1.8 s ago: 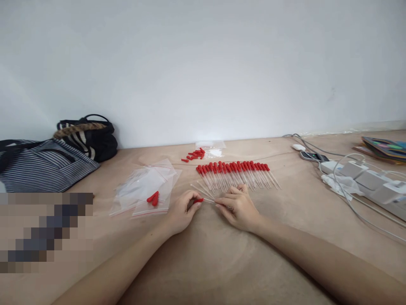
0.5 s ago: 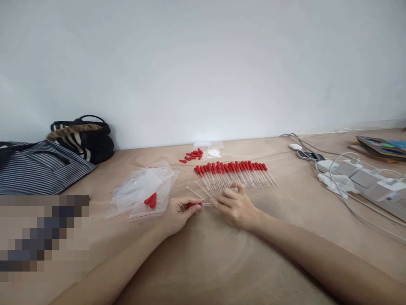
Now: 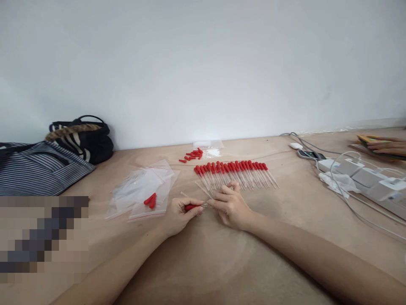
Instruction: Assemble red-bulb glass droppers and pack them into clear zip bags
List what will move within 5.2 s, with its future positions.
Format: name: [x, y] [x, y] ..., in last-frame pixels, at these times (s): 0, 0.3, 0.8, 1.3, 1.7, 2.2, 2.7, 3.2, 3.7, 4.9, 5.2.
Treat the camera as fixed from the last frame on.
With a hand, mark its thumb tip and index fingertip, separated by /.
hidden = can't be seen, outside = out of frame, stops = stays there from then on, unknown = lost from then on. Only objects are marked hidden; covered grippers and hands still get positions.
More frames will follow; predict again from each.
red rubber bulb: [192, 207] [193, 207] [200, 190] hidden hidden hidden hidden hidden hidden hidden hidden
glass dropper tube: [207, 203] [208, 203] [214, 192] hidden hidden hidden hidden hidden hidden hidden hidden
red rubber bulb: [149, 200] [149, 200] [149, 200] [149, 200] [149, 200] [173, 202] [200, 203] [199, 202] [194, 209] [196, 208] [218, 180]
glass dropper tube: [187, 196] [187, 196] [187, 196] [187, 196] [183, 198] [187, 191] [220, 195] [213, 200] [208, 208] [211, 208] hidden
left hand: [202, 209]/[204, 205] [202, 209]/[203, 206] [197, 202]/[196, 190] [180, 195]/[180, 194] [153, 193]/[150, 192] unknown
right hand: [216, 205]/[208, 206] [216, 203]/[209, 205] [219, 193]/[217, 195] [221, 170]/[221, 169] [189, 198]/[196, 194] [197, 192]/[199, 193] [227, 198]/[221, 198] [219, 205]/[215, 207] [220, 209]/[212, 211] [215, 208]/[212, 210] [215, 185]/[214, 189]

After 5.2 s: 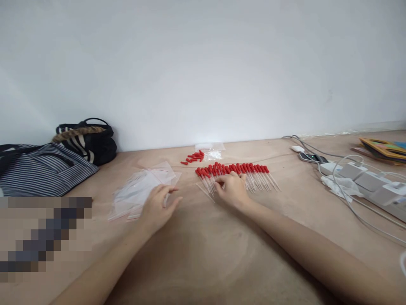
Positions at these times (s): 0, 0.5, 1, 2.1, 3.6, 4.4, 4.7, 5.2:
red rubber bulb: [151, 204] [152, 202] [172, 195] [198, 206] [201, 208] hidden hidden hidden
glass dropper tube: [205, 192] [205, 192] [195, 193] [212, 207] [215, 210] hidden hidden hidden
clear zip bag: hidden hidden hidden hidden [147, 196] [148, 195] [145, 193] [196, 216]
left hand: [185, 200]/[181, 189] [157, 200]/[154, 200] [174, 196]/[178, 192] [204, 207]/[208, 203] [205, 210]/[205, 196] [153, 192]/[152, 193] [151, 187]/[152, 190] [208, 233]/[205, 225]
right hand: [216, 188]/[215, 192] [206, 177]/[210, 176] [201, 193]/[205, 194] [219, 211]/[215, 212] [219, 210]/[220, 213] [216, 176]/[217, 176] [227, 192]/[226, 194] [222, 212]/[222, 213]

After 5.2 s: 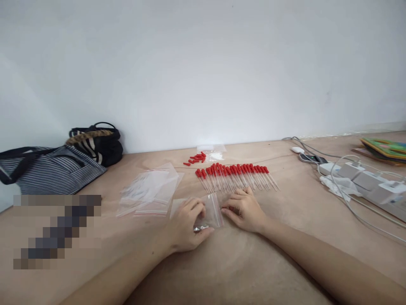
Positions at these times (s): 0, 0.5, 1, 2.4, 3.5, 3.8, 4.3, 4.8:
small bunch of red-bulb droppers: hidden hidden hidden hidden hidden [223, 177] [228, 184] [226, 200]
left hand: [210, 229]/[206, 221] [217, 232]/[211, 203] [215, 232]/[209, 210] [215, 230]/[210, 198] stops
right hand: [223, 210]/[224, 211] [220, 216]/[216, 217] [214, 220]/[205, 213] [215, 211]/[211, 204] [219, 175]/[220, 173] [218, 172]/[218, 170] [222, 182]/[226, 184] [220, 201]/[224, 201]

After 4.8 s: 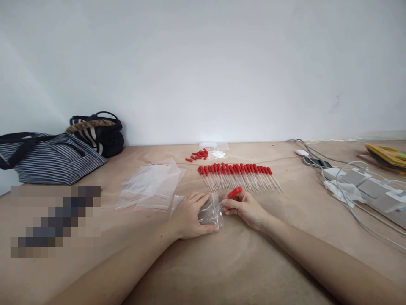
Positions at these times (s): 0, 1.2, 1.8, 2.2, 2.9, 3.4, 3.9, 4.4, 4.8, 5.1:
small bunch of red-bulb droppers: [228, 198] [219, 211] [208, 215] [205, 215] [206, 214] [205, 214] [205, 214] [206, 214] [205, 215] hidden
small bunch of red-bulb droppers: hidden hidden hidden hidden [241, 176] [243, 182] [238, 197] [223, 208] [216, 219] [207, 218]
left hand: [217, 232]/[213, 196] [220, 233]/[217, 197] [222, 234]/[222, 198] [210, 234]/[209, 199] [209, 233]/[209, 205] stops
right hand: [223, 199]/[226, 199] [224, 210]/[227, 207] [216, 208]/[219, 212] [243, 180]/[242, 180] [234, 173]/[236, 172] [237, 185]/[243, 177] [229, 200]/[241, 189] [227, 202]/[231, 201] [228, 220]/[227, 219] [218, 216]/[215, 216]

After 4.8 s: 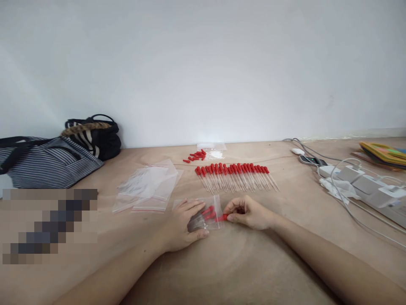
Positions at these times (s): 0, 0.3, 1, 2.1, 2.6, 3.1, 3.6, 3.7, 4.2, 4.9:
small bunch of red-bulb droppers: [214, 219] [205, 219] [203, 221] hidden hidden hidden hidden hidden hidden hidden
small bunch of red-bulb droppers: hidden hidden [243, 176] [232, 196] [226, 198] [214, 214] [202, 213] [202, 213] hidden hidden
left hand: [208, 234]/[207, 205] [208, 233]/[206, 205] [206, 232]/[206, 202] [206, 233]/[205, 205] [207, 232]/[205, 204] [205, 231]/[205, 204] [205, 231]/[206, 205] [205, 231]/[206, 204] [204, 225]/[204, 202] [202, 225]/[204, 202]
right hand: [225, 220]/[225, 219] [216, 217]/[213, 217] [238, 174]/[239, 175] [231, 189]/[234, 185] [230, 193]/[232, 195] [217, 214]/[216, 213] [214, 213]/[213, 214] [212, 211]/[211, 211] [210, 215]/[208, 214] [241, 175]/[245, 177]

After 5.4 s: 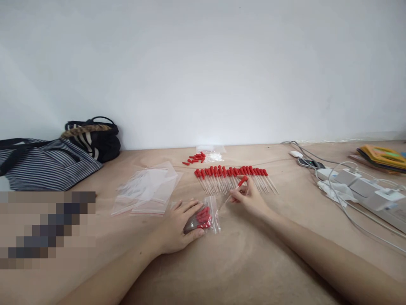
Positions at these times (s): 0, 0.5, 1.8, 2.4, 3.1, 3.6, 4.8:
clear zip bag: [196, 215] [198, 216] [200, 219] [204, 232] [193, 209] [191, 206] [196, 202]
small bunch of red-bulb droppers: [237, 188] [231, 193] [205, 212] hidden hidden hidden hidden
left hand: [203, 232]/[205, 205] [204, 234]/[205, 203] [203, 236]/[205, 204] [198, 229]/[207, 212] [195, 238]/[193, 234] [178, 235]/[191, 231] [198, 216]/[200, 219]
right hand: [230, 188]/[236, 179] [231, 186]/[234, 191] [215, 214]/[215, 204] [220, 231]/[217, 221] [217, 224]/[211, 214] [208, 214]/[211, 216] [205, 214]/[208, 216]

